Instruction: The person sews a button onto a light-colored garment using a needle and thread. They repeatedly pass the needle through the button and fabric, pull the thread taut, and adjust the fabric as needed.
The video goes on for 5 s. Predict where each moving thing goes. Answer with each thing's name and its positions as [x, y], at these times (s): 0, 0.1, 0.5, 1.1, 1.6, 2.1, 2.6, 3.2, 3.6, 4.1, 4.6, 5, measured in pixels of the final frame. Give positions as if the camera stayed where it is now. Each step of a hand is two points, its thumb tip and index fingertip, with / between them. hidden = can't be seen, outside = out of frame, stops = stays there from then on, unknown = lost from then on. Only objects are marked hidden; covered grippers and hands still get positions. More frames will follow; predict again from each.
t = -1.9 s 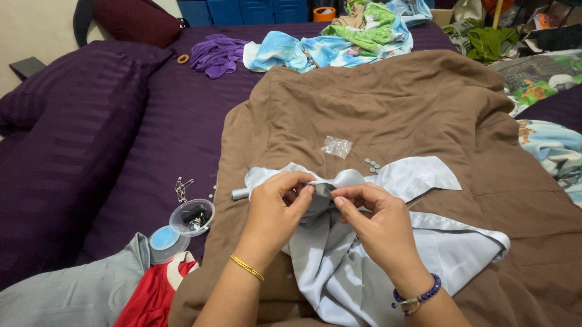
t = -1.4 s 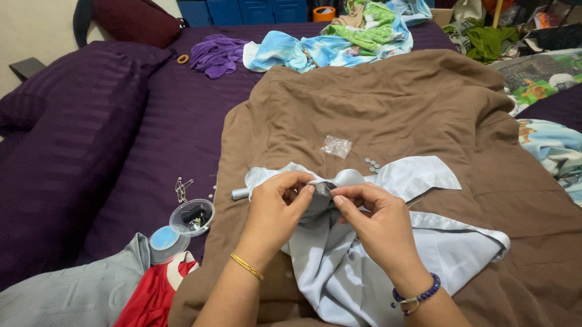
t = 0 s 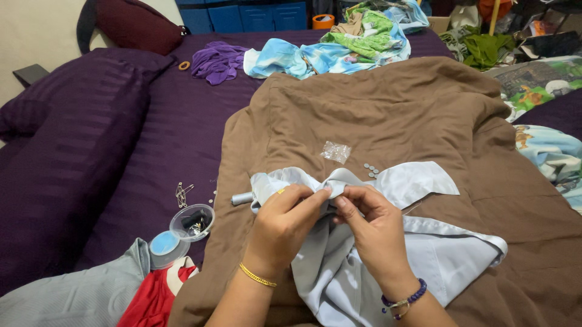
left hand: [318, 205]/[327, 188] [319, 205]/[328, 189] [319, 210]/[328, 189] [325, 201]/[329, 201] [312, 189]/[312, 195] [306, 184]/[302, 189] [312, 191]/[312, 193] [314, 190]/[318, 199] [317, 192]/[320, 201] [319, 191]/[323, 199] [321, 193]/[324, 203] [324, 195]/[328, 204]
right hand: [340, 201]/[335, 194] [340, 200]/[336, 193] [340, 200]/[335, 193] [345, 198]/[348, 193] [337, 201]/[338, 192] [333, 206]/[334, 198] [336, 202]/[338, 185] [337, 203]/[336, 187] [339, 201]/[338, 185] [341, 200]/[339, 184] [341, 200]/[341, 186] [341, 199]/[343, 189]

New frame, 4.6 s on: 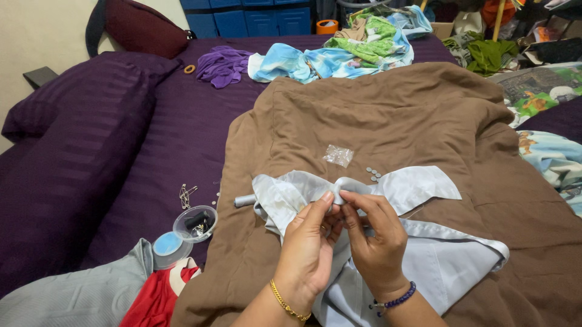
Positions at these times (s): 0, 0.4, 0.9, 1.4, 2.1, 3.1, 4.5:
small gray button: hidden hidden [333, 202] [323, 188] [340, 194] [344, 192] [338, 198]
left hand: [325, 198]/[328, 208] [328, 200]/[332, 209] [323, 208]/[326, 198] [322, 195]/[323, 180] [343, 201]/[342, 186] [335, 198]/[335, 197] [332, 198]/[332, 198]

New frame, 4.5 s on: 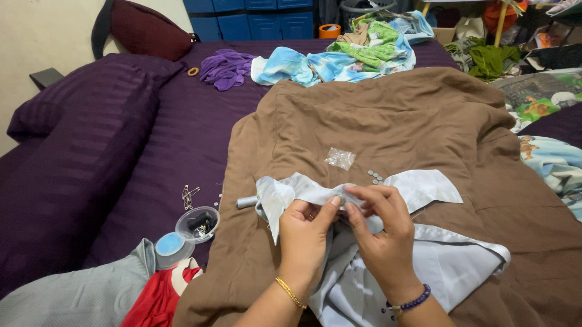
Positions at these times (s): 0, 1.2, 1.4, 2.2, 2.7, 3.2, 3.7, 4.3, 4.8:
right hand: [348, 207]/[352, 189] [461, 185]/[455, 204] [577, 172]/[559, 198] [389, 187]/[384, 183] [426, 174]/[430, 157] [347, 212]/[348, 190] [346, 212]/[347, 190] [354, 205]/[345, 197] [354, 204]/[350, 191]

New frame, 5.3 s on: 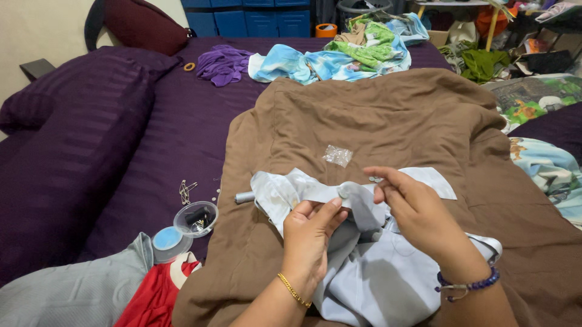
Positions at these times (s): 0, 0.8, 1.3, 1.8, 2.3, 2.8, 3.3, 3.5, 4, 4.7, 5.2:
sewing needle with thread: hidden [347, 190] [346, 190] [345, 191] [346, 189] [348, 189] [347, 189] [347, 189] [346, 191] [333, 187] hidden
right hand: [388, 191]/[368, 173] [358, 194]/[353, 184] [355, 196]/[351, 183] [356, 197]/[351, 185] [357, 194]/[352, 184] [358, 192]/[354, 183] [358, 192]/[355, 183] [357, 193]/[354, 182] [359, 196]/[352, 187] [353, 203]/[337, 184] [347, 228]/[346, 229]

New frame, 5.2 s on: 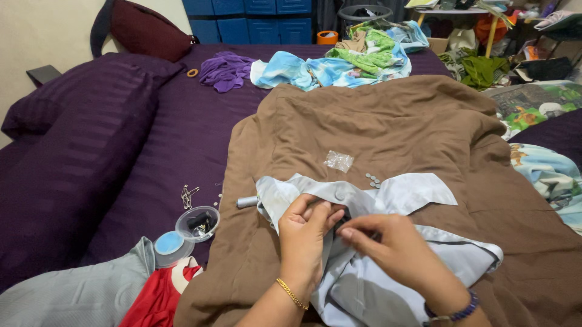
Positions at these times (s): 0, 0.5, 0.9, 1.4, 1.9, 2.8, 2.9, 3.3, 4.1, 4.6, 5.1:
small gray button: [340, 194] [341, 191] hidden hidden hidden hidden hidden hidden hidden hidden [357, 188]
left hand: [326, 201]/[331, 198] [326, 205]/[322, 185] [308, 198]/[333, 195] [322, 182]/[319, 188] [329, 189]/[324, 194] [322, 186]/[317, 189] [327, 180]/[321, 187] [330, 181]/[325, 185] [327, 180]/[320, 184] [337, 188]/[335, 192] [339, 191]/[341, 192]
right hand: [347, 232]/[347, 233] [344, 208]/[335, 205] [343, 211]/[338, 207] [445, 209]/[443, 223] [344, 208]/[354, 199] [344, 246]/[351, 239] [339, 218]/[348, 210] [339, 199]/[345, 197] [348, 244]/[355, 236] [352, 195]/[349, 181] [365, 194]/[349, 182]

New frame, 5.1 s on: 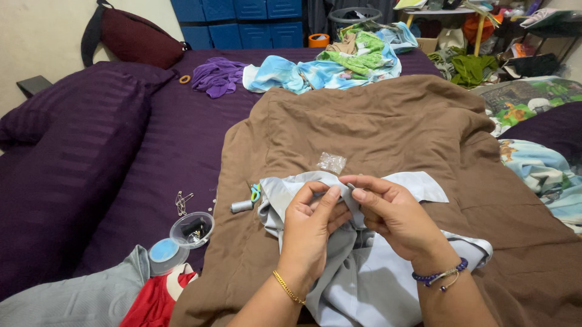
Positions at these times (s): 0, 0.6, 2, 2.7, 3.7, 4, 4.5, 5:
small gray button: [350, 187] [353, 189] [353, 194] [343, 191] [340, 194] [335, 195] [340, 196] hidden
sewing needle with thread: hidden hidden hidden hidden hidden hidden [359, 186] [347, 185]
left hand: [332, 191]/[334, 192] [336, 198]/[334, 185] [316, 203]/[357, 209] [329, 193]/[321, 187] [333, 196]/[324, 190] [328, 192]/[318, 188] [321, 189]/[326, 193] [314, 193]/[323, 200]
right hand: [358, 193]/[342, 181] [351, 197]/[339, 177] [369, 194]/[366, 179] [357, 193]/[358, 185] [345, 203]/[346, 190] [403, 201]/[385, 200] [377, 192]/[366, 187] [370, 197]/[354, 185]

